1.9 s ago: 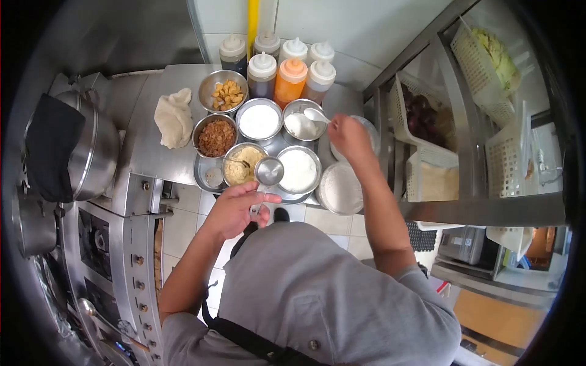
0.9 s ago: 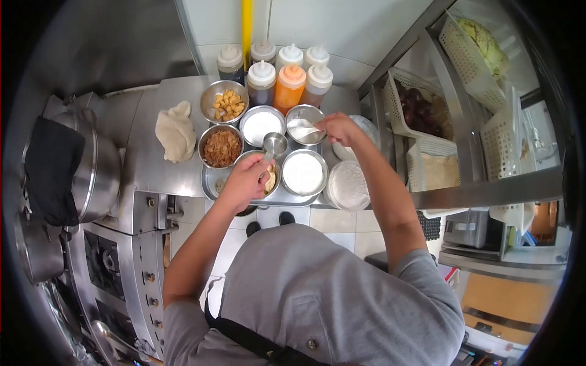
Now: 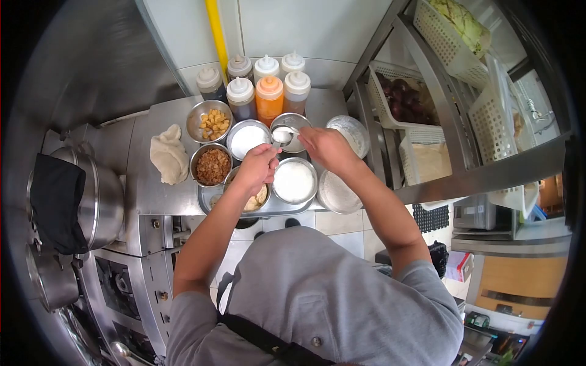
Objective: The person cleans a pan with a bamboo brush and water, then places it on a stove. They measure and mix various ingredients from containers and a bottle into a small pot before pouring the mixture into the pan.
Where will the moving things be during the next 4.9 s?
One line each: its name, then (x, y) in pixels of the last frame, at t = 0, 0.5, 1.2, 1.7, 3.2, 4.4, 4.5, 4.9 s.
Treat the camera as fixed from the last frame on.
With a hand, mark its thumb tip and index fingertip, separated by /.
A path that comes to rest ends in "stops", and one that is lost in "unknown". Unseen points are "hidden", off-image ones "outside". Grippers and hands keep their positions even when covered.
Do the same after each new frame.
white plastic spoon: (287, 131) (293, 124) (293, 143) (301, 120) (297, 145) (297, 128) (298, 128) (307, 121)
steel measuring scoop: (282, 137) (270, 134) (264, 135) (274, 132) hidden (285, 135) stops
left hand: (276, 150)/(280, 151) (265, 151)/(270, 152) (260, 151)/(265, 152) (268, 148)/(272, 150) unknown
right hand: (303, 141)/(308, 136) (305, 130)/(307, 131) (303, 135)/(306, 138) (321, 113)/(323, 119) (304, 139)/(307, 141) (313, 125)/(314, 129) (310, 129)/(314, 130) (322, 127)/(324, 128)

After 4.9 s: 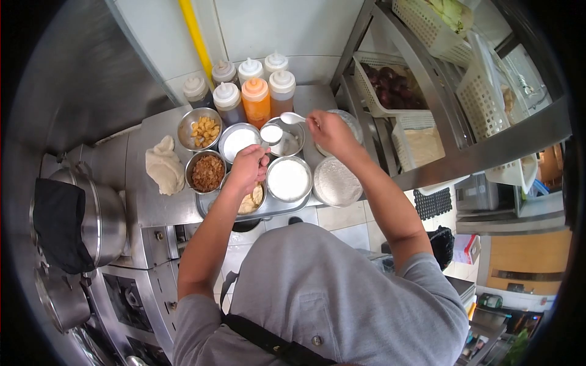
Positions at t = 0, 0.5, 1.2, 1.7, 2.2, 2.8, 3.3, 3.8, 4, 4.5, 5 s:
white plastic spoon: (294, 118) (284, 141) (293, 125) (280, 122) (294, 139) hidden hidden hidden hidden hidden hidden
steel measuring scoop: (271, 135) (262, 136) (264, 135) (272, 134) (265, 140) (146, 303) outside outside outside outside outside
left hand: (264, 152)/(268, 151) (255, 153)/(260, 153) (258, 151)/(262, 152) (265, 151)/(268, 151) (257, 160)/(262, 160) (159, 313)/(164, 310) outside outside outside outside outside
right hand: (310, 123)/(312, 124) (291, 140)/(294, 143) (313, 118)/(315, 123) (297, 128)/(299, 127) (305, 134)/(309, 133) (268, 127)/(273, 110) (238, 288)/(237, 283) (263, 310)/(261, 309) (236, 336)/(240, 332) (259, 342)/(262, 335) (257, 348)/(261, 343)

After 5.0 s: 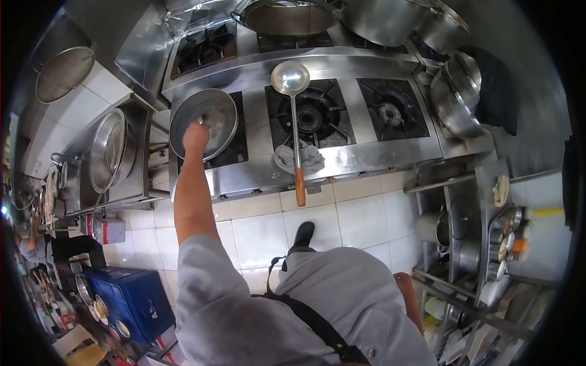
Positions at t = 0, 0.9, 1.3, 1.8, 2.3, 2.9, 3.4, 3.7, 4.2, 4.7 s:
white plastic spoon: hidden (505, 262) (505, 262) (505, 262) (511, 264) (515, 248) (501, 242) (487, 233) (447, 223) (378, 229)
steel measuring scoop: (202, 121) (389, 106) (485, 176) (508, 192) (523, 216) (525, 234) (500, 226) (478, 221) (434, 219) (359, 215)
steel seasoning canister: (508, 261) (508, 261) (508, 261) (508, 261) (513, 264) (519, 251) (499, 244) (478, 237) (439, 235) (382, 228)
left hand: (200, 126)/(200, 128) (374, 113)/(377, 119) (480, 176)/(480, 178) (506, 190)/(504, 192) (520, 216)/(519, 217) (522, 243)/(519, 239) (495, 246)/(494, 236) (475, 241)/(473, 229) (431, 248)/(424, 231) (372, 239)/(362, 230)
right hand: (394, 275)/(394, 276) (433, 271)/(430, 270) (504, 275)/(503, 274) (500, 266)/(497, 269) (511, 270)/(510, 271) (517, 253)/(517, 252) (502, 249)/(506, 239) (491, 244)/(491, 240) (454, 234)/(455, 232) (387, 227)/(386, 228)

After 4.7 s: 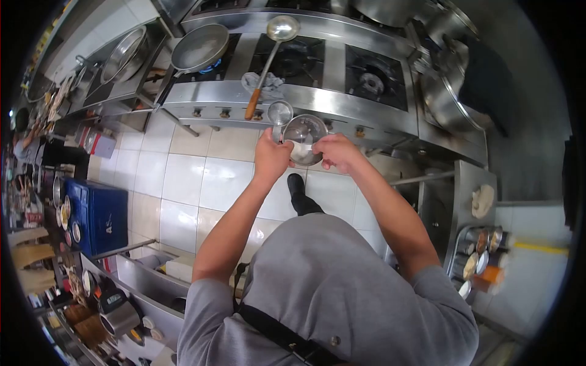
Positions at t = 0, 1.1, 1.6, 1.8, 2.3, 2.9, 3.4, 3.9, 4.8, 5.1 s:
white plastic spoon: (305, 148) (219, 57) (210, 58) (216, 53) (220, 83) (231, 85) (229, 83) (217, 55) (222, 64) (219, 82)
steel measuring scoop: (279, 113) (207, 68) (206, 67) (201, 63) (202, 56) (208, 56) (205, 59) (205, 66) (202, 58) (200, 55)
steel seasoning canister: (305, 140) (229, 84) (223, 83) (219, 81) (221, 74) (227, 74) (225, 75) (227, 80) (222, 75) (221, 73)
left hand: (288, 143)/(283, 135) (213, 84)/(214, 81) (209, 82)/(213, 80) (203, 80)/(204, 80) (203, 74)/(203, 74) (211, 74)/(210, 73) (209, 75)/(208, 75) (210, 77)/(210, 79) (205, 75)/(204, 76) (203, 73)/(203, 73)
right hand: (315, 148)/(315, 151) (232, 55)/(234, 61) (222, 64)/(223, 61) (225, 53)/(232, 54) (232, 82)/(236, 81) (242, 81)/(246, 86) (244, 78)/(245, 82) (230, 50)/(231, 56) (232, 69)/(235, 68) (231, 81)/(237, 79)

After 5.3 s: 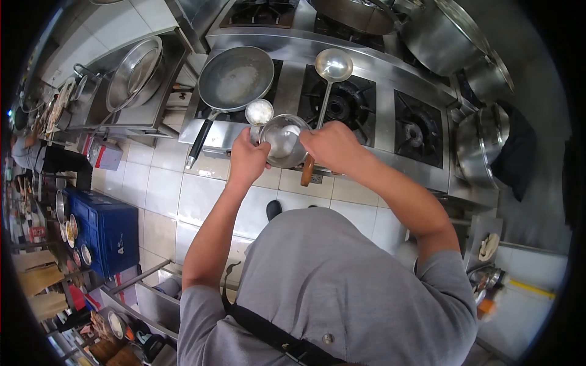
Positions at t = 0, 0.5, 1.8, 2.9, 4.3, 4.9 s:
white plastic spoon: (293, 130) (290, 158) (278, 107) (306, 143) (301, 132) (240, 119)
steel measuring scoop: (259, 113) (263, 120) (263, 121) (230, 82) (234, 67) (244, 70)
steel seasoning canister: (285, 142) (291, 147) (289, 147) (305, 138) (296, 129) (250, 115)
left hand: (267, 143)/(263, 136) (273, 148)/(268, 145) (271, 147)/(271, 141) (224, 95)/(224, 94) (221, 80)/(229, 76) (235, 108)/(237, 88)
right hand: (308, 147)/(314, 145) (303, 154)/(306, 155) (298, 122)/(303, 120) (322, 133)/(322, 132) (316, 124)/(317, 123) (260, 98)/(259, 97)

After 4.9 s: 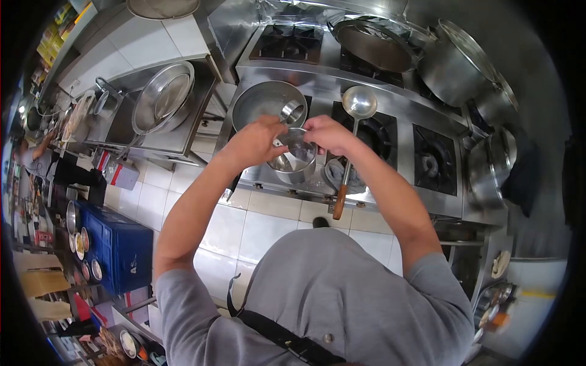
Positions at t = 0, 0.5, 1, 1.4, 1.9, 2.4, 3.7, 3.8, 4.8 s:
white plastic spoon: (283, 157) (283, 117) (239, 109) (239, 112) (241, 115) (249, 102) (475, 294) (483, 288) (488, 332)
steel measuring scoop: (292, 112) (271, 97) (223, 112) (224, 113) (225, 115) hidden (478, 284) (485, 280) (495, 324)
steel seasoning canister: (293, 154) (288, 129) (273, 63) (261, 70) (274, 68) (355, 159) outside (478, 363) (498, 340)
left hand: (283, 148)/(284, 128) (267, 124)/(262, 117) (236, 122)/(231, 125) (238, 121)/(233, 125) (238, 124)/(235, 129) (235, 113)/(238, 114) (472, 288)/(467, 288) (479, 284)/(475, 284) (490, 323)/(489, 322)
right hand: (303, 138)/(302, 137) (298, 115)/(298, 115) (287, 76)/(290, 75) (277, 77)/(277, 78) (286, 73)/(288, 75) (360, 169)/(359, 173) outside outside (489, 328)/(486, 325)

